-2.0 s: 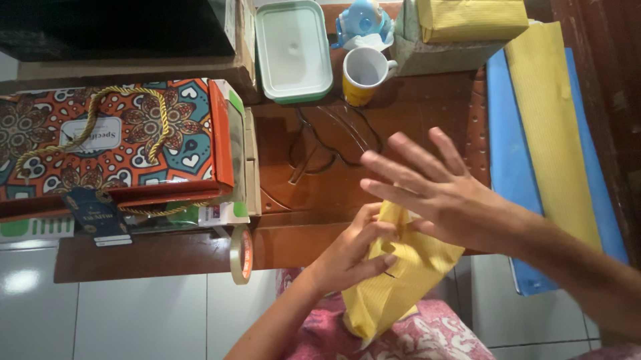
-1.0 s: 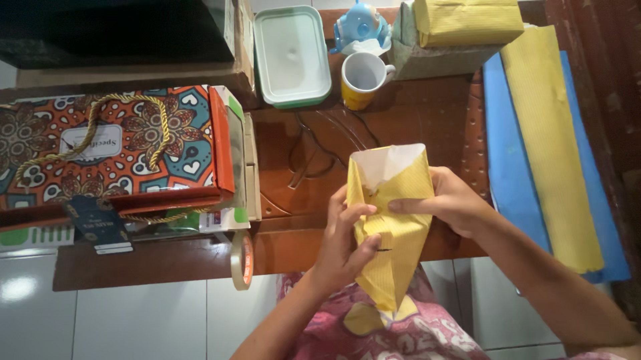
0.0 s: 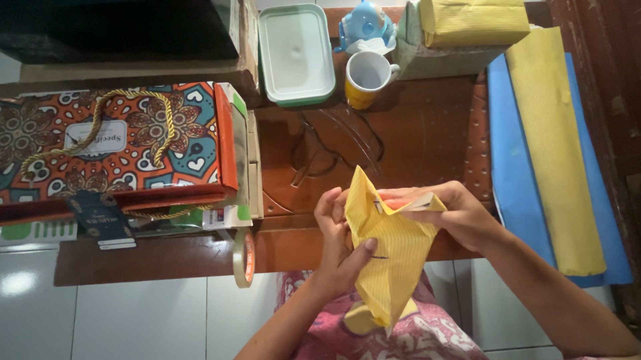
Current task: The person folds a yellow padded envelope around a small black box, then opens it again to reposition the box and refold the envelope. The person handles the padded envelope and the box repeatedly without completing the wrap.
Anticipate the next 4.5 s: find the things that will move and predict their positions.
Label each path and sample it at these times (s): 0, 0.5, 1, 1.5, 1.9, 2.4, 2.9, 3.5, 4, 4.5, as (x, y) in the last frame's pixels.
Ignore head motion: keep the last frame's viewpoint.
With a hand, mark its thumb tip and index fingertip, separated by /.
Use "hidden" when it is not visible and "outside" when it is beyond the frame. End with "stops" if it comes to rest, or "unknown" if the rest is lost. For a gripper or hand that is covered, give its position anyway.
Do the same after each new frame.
yellow paper partly wrapped around a small box: (393, 248) (392, 240) (390, 248) (378, 256) (355, 243) (365, 253) (365, 259) (366, 261) (385, 279) (391, 285)
left hand: (373, 240)/(337, 190) (369, 238)/(343, 187) (370, 244)/(348, 188) (349, 218)/(360, 187) (330, 182)/(371, 187) (344, 200)/(368, 189) (351, 217)/(370, 200) (354, 225)/(370, 205) (381, 254)/(401, 215) (391, 260)/(406, 234)
right hand: (408, 214)/(388, 204) (424, 191)/(405, 201) (415, 219)/(394, 208) (416, 209)/(397, 205) (392, 212)/(387, 174) (402, 230)/(393, 211) (401, 267)/(376, 234) (421, 268)/(393, 249) (412, 244)/(392, 204) (422, 241)/(410, 221)

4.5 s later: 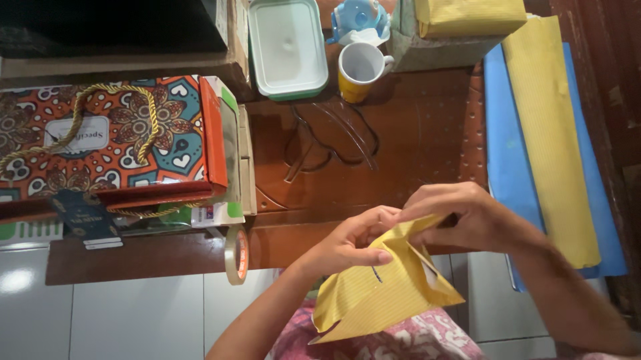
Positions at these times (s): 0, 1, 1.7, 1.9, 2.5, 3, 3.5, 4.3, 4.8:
yellow paper partly wrapped around a small box: (386, 282) (393, 269) (386, 255) (377, 254) (383, 253) (378, 255) (397, 229) (411, 221) (419, 230)
left hand: (386, 257)/(401, 230) (389, 234)/(405, 216) (367, 221)/(387, 200) (361, 212)/(384, 195) (368, 211)/(374, 172) (364, 214)/(387, 191) (386, 227)/(381, 190) (398, 252)/(358, 192) (402, 260)/(374, 196)
right hand: (418, 238)/(406, 218) (405, 201)/(414, 193) (403, 187)/(398, 186) (391, 204)/(390, 179) (405, 209)/(394, 198) (395, 204)/(377, 176) (448, 193)/(404, 202) (441, 183)/(443, 174) (441, 180)/(445, 169)

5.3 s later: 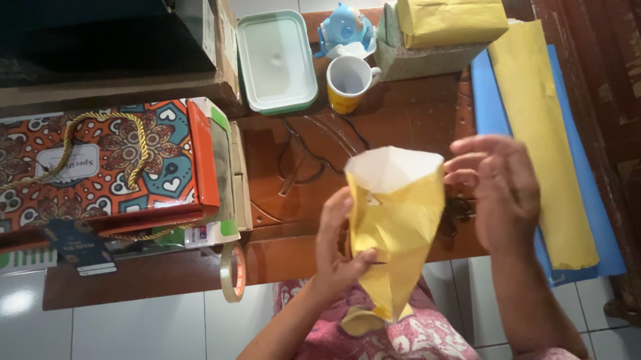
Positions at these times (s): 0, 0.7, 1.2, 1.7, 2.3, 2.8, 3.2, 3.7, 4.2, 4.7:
yellow paper partly wrapped around a small box: (395, 225) (395, 239) (384, 221) (393, 235) (394, 242) (396, 251) (387, 253) (395, 259) (405, 259) (382, 235)
left hand: (373, 249)/(352, 197) (375, 263)/(361, 208) (368, 253)/(330, 201) (384, 260)/(354, 209) (385, 268)/(353, 207) (397, 275)/(366, 213) (378, 263)/(352, 198) (386, 274)/(365, 208) (392, 281)/(395, 232) (361, 254)/(347, 205)
right hand: (485, 162)/(472, 149) (412, 219)/(423, 190) (410, 218)/(444, 169) (401, 218)/(394, 200) (409, 212)/(403, 177) (421, 233)/(396, 170) (410, 267)/(391, 201) (407, 228)/(407, 195) (407, 192)/(411, 184) (416, 223)/(411, 175)

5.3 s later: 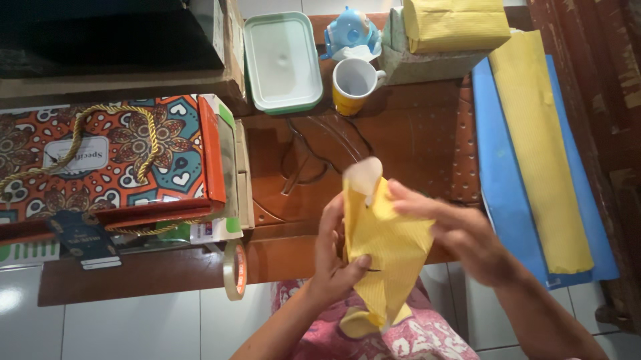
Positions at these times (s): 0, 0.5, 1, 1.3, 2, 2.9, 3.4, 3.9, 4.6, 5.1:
yellow paper partly wrapped around a small box: (385, 242) (379, 240) (380, 238) (390, 229) (388, 212) (389, 209) (385, 205) (376, 211) (370, 218) (371, 221)
left hand: (367, 256)/(342, 197) (357, 258)/(323, 196) (361, 249)/(318, 187) (373, 245)/(322, 182) (337, 179)/(332, 160) (347, 167)/(350, 170) (340, 163)/(304, 136) (360, 203)/(340, 177) (354, 205)/(341, 173) (355, 209)/(351, 173)
right hand: (432, 232)/(400, 207) (425, 223)/(411, 208) (419, 218)/(393, 188) (412, 228)/(403, 182) (389, 221)/(385, 173) (395, 218)/(385, 182) (393, 196)/(381, 182) (390, 189)/(380, 175) (386, 194)/(381, 172) (384, 196)/(372, 184)

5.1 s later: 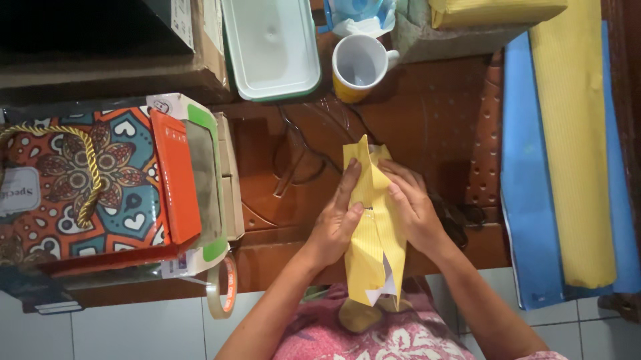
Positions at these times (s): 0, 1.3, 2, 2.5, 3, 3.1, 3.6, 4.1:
left hand: (357, 207)/(355, 163) (363, 205)/(374, 177) (365, 185)/(355, 162) (360, 198)/(366, 183) (364, 193)/(361, 178) (362, 193)/(359, 181) (357, 188)/(359, 182) (366, 208)/(356, 188)
right hand: (392, 190)/(379, 173) (385, 190)/(376, 173) (386, 188)/(388, 173) (388, 193)/(389, 176) (379, 191)/(375, 188) (379, 190)/(376, 189) (379, 192)/(377, 182) (382, 189)/(378, 181)

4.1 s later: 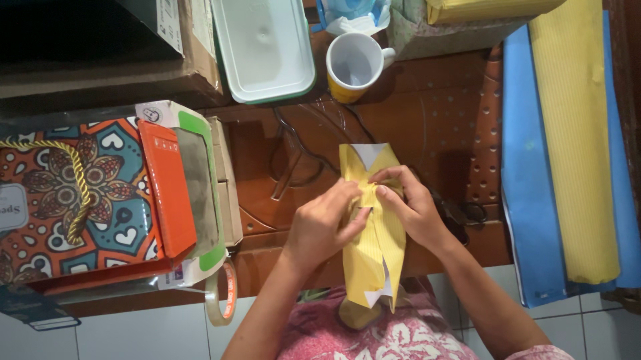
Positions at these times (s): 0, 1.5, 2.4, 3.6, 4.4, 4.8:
left hand: (366, 211)/(356, 191) (352, 218)/(344, 177) (366, 226)/(372, 188) (370, 226)/(384, 193) (373, 230)/(359, 182) (359, 207)/(327, 186)
right hand: (382, 190)/(378, 181) (397, 196)/(396, 167) (391, 209)/(391, 170) (392, 202)/(386, 171) (379, 195)/(375, 189) (377, 197)/(376, 194)

